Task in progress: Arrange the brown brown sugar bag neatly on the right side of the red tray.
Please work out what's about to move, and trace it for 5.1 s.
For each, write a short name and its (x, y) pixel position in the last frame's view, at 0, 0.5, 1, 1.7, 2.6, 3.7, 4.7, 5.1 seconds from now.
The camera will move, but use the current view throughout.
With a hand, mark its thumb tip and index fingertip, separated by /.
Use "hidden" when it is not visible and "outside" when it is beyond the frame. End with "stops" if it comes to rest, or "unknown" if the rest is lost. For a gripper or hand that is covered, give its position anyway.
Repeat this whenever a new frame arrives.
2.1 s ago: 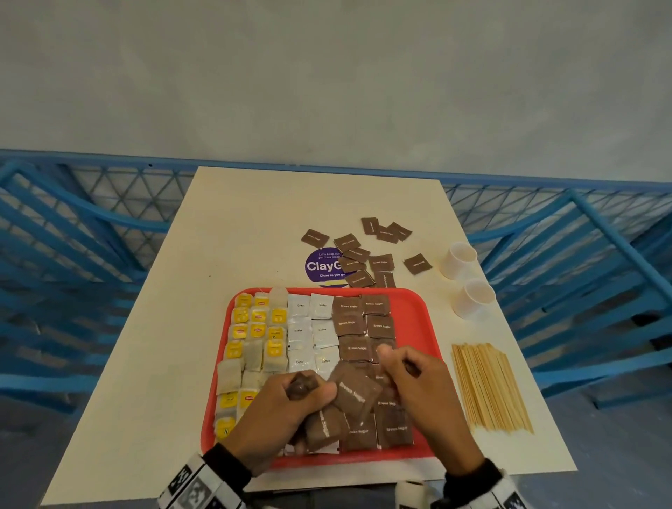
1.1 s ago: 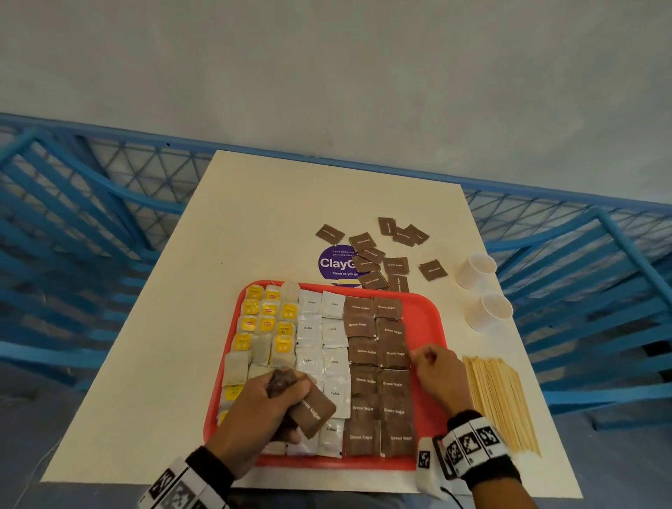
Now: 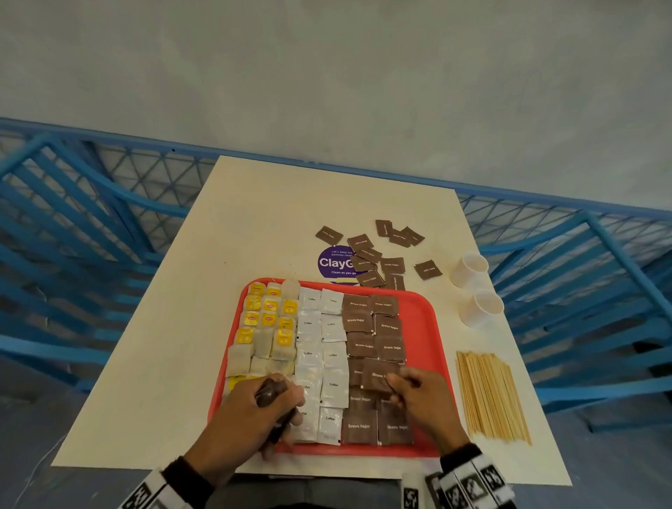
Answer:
brown sugar packet: (379, 376) (364, 373) stops
brown sugar packet: hidden (281, 410) (285, 396) (342, 383) (394, 374) stops
brown sugar packet: hidden hidden hidden hidden (284, 402) (328, 390) (371, 344) (366, 398)
brown sugar packet: hidden hidden hidden hidden hidden hidden (311, 359) (285, 386)
left hand: (303, 390)/(300, 411) (300, 379)/(305, 385) (288, 386)/(309, 370) (320, 356)/(320, 362) (303, 375)/(307, 383) (323, 364)/(323, 372) (342, 353)/(344, 374) (283, 354)/(308, 367)
right hand: (388, 377)/(388, 391) (390, 375)/(387, 384) (378, 372)/(375, 381) (368, 354)/(369, 390) (418, 368)/(419, 385) (351, 378)/(362, 385) (389, 352)/(386, 358) (379, 394)/(386, 407)

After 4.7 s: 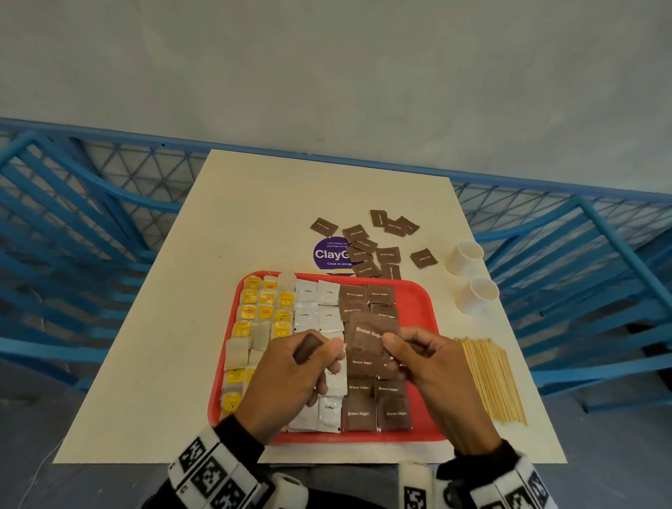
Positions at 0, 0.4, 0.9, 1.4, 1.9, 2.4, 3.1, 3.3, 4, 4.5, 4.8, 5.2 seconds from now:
brown sugar packet: (368, 333) (365, 386) (362, 388) (362, 388) (362, 388) (362, 388) (362, 388) (362, 388) hidden hidden hidden hidden
brown sugar packet: (308, 348) (283, 376) (305, 365) (366, 340) (388, 344) (398, 385) (393, 382) (393, 382) hidden hidden hidden hidden
brown sugar packet: (324, 227) (324, 227) (324, 227) (324, 227) (324, 227) (324, 227) (324, 227) (324, 227) (326, 225) (322, 235) (320, 240) hidden
left hand: (338, 341)/(341, 363) (281, 345)/(306, 357) (296, 333)/(332, 330) (347, 321)/(347, 351) (379, 304)/(377, 337) (366, 392)/(372, 369) (357, 308)/(345, 310) (330, 265)/(319, 267) (323, 223)/(322, 211) (324, 239)/(317, 225) (324, 247)/(315, 233) (355, 238)/(339, 226)
right hand: (386, 339)/(383, 345) (378, 382)/(384, 394) (372, 359)/(389, 380) (387, 337)/(391, 353) (403, 334)/(396, 343) (411, 380)/(410, 386) (397, 288)/(407, 298) (371, 268)/(387, 262) (353, 274)/(379, 251) (352, 257)/(369, 249) (353, 263)/(366, 254) (355, 255)/(357, 255)

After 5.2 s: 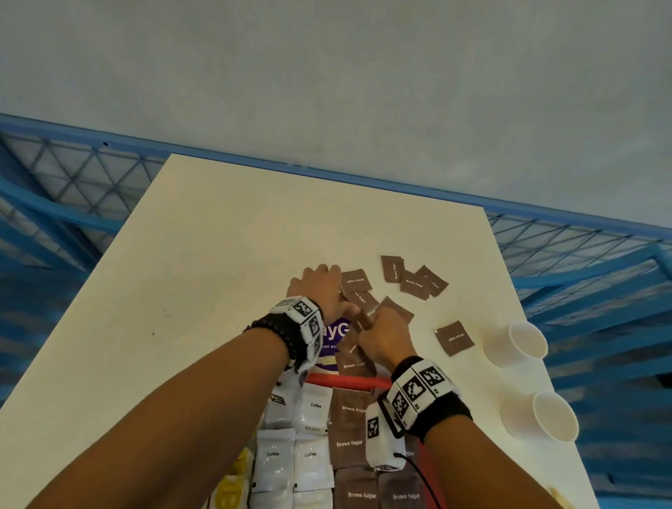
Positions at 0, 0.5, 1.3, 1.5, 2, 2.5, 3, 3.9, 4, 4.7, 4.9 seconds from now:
bunch of brown sugar packets: (414, 279) (413, 278) (382, 277) (359, 310) (362, 315) (346, 321) (332, 309) (316, 323) (312, 321) (277, 327) (270, 349)
brown sugar packet: hidden hidden (324, 280) (323, 286) (321, 299) hidden hidden hidden hidden hidden hidden
brown sugar packet: (355, 281) (355, 281) (355, 281) (349, 275) (340, 287) (344, 289) (308, 283) hidden hidden hidden hidden
brown sugar packet: (355, 318) (343, 317) (309, 350) stops
small stack of brown sugar packets: hidden hidden hidden hidden hidden hidden hidden (336, 284) (342, 284) (387, 304) (387, 304)
brown sugar packet: hidden hidden hidden hidden hidden hidden hidden hidden hidden (356, 344) (337, 337)
left hand: (359, 308)/(338, 284) (331, 306)/(317, 280) (326, 293)/(318, 294) (343, 294)/(336, 285) (335, 295)/(334, 285) (345, 305)/(343, 279) (325, 299)/(332, 294) (335, 321)/(341, 313) (326, 314)/(333, 306) (293, 329)/(302, 308) (308, 317)/(303, 330)
right hand: (357, 332)/(361, 336) (354, 300)/(374, 290) (374, 283)/(380, 276) (351, 321)/(351, 314) (366, 321)/(372, 311) (347, 332)/(356, 309) (335, 317)/(348, 308) (348, 273)/(347, 287) (354, 275)/(347, 290) (344, 345)/(361, 326) (349, 343)/(346, 340)

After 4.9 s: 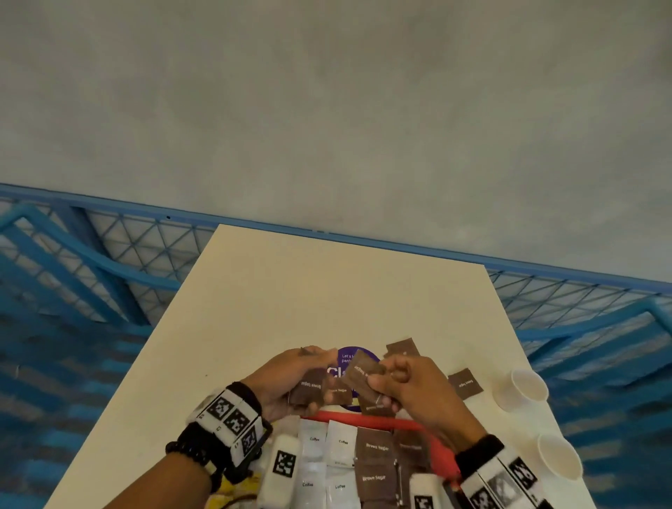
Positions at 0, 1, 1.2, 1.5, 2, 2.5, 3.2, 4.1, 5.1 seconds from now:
bunch of brown sugar packets: (308, 386) outside outside outside outside outside outside outside outside
brown sugar packet: (363, 375) outside outside outside outside outside outside stops
left hand: (341, 357)/(336, 368) outside outside outside outside outside outside outside outside
right hand: (373, 380)/(371, 378) outside outside outside outside outside outside outside outside

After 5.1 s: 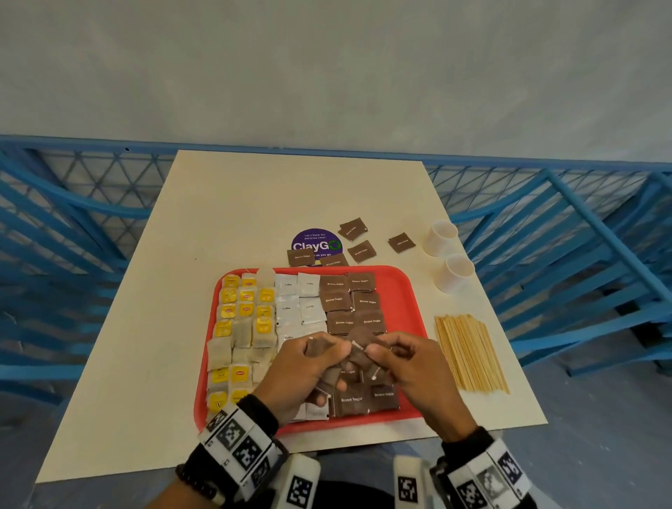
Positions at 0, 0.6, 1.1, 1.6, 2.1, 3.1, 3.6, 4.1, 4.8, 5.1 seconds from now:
bunch of brown sugar packets: (323, 365) (294, 374) (306, 351) (287, 329) (271, 312) (306, 326) (304, 328) (301, 336) (295, 321) (298, 328)
brown sugar packet: (362, 348) (382, 397) stops
brown sugar packet: hidden hidden (332, 363) (328, 355) (341, 283) (333, 282) stops
brown sugar packet: hidden hidden hidden hidden hidden (331, 325) (338, 317) (353, 294) (361, 280) (361, 280)
brown sugar packet: hidden hidden hidden hidden hidden hidden hidden hidden (301, 320) (326, 323)
left hand: (349, 343)/(349, 351) (307, 342)/(315, 357) (330, 354)/(335, 340) (319, 335)/(315, 320) (293, 306)/(290, 303) (332, 326)/(330, 321) (321, 314)/(323, 326) (311, 321)/(311, 335) (300, 325)/(309, 314) (321, 319)/(320, 329)
right hand: (370, 347)/(368, 346) (388, 386)/(403, 385) (335, 337)/(340, 345) (335, 328)/(332, 342) (348, 277)/(347, 284) (343, 310)/(340, 322) (350, 289)/(346, 318) (366, 292)/(361, 300) (360, 267)/(360, 276) (335, 306)/(335, 319)

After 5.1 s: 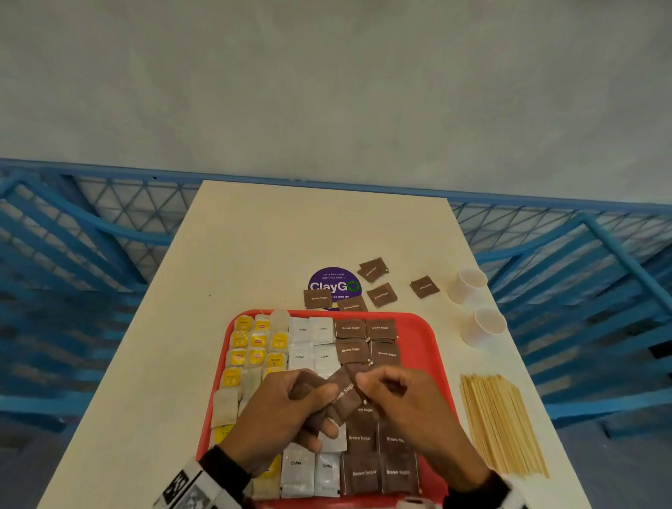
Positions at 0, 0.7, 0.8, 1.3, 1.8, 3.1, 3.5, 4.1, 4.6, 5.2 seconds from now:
bunch of brown sugar packets: (312, 397) (312, 411) (308, 398) (278, 411) hidden hidden hidden hidden hidden hidden
brown sugar packet: (424, 287) (424, 287) (424, 287) (424, 287) (424, 287) (424, 287) (424, 287) (424, 287) (424, 287) (403, 294)
brown sugar packet: (317, 298) (317, 298) (317, 298) (317, 298) (317, 298) (317, 298) (317, 298) (322, 299) (320, 300) (340, 299)
brown sugar packet: (382, 295) (382, 295) (382, 295) (382, 295) (382, 295) (382, 295) (382, 295) (377, 294) (363, 274) (396, 290)
small stack of brown sugar packets: (373, 270) (373, 270) (373, 270) (373, 270) (373, 270) (373, 270) (373, 270) (373, 270) (365, 266) (398, 287)
brown sugar packet: (343, 392) (348, 417) (349, 389) (353, 347) stops
brown sugar packet: hidden hidden hidden hidden (336, 399) (384, 351) stops
left hand: (338, 388)/(336, 398) (339, 393)/(328, 421) (324, 375)/(320, 403) (290, 398)/(295, 394) (331, 382)/(328, 401) (360, 358)/(360, 346) (358, 334)/(351, 335) (325, 298)/(317, 281) (320, 300)/(311, 289) (346, 281)/(336, 286)
right hand: (355, 378)/(353, 391) (356, 404)/(359, 415) (360, 381)/(358, 393) (376, 338)/(377, 352) (349, 389)/(349, 406) (400, 347)/(401, 361) (411, 327)/(411, 339) (375, 292)/(383, 294) (363, 270)/(365, 265) (397, 284)/(402, 285)

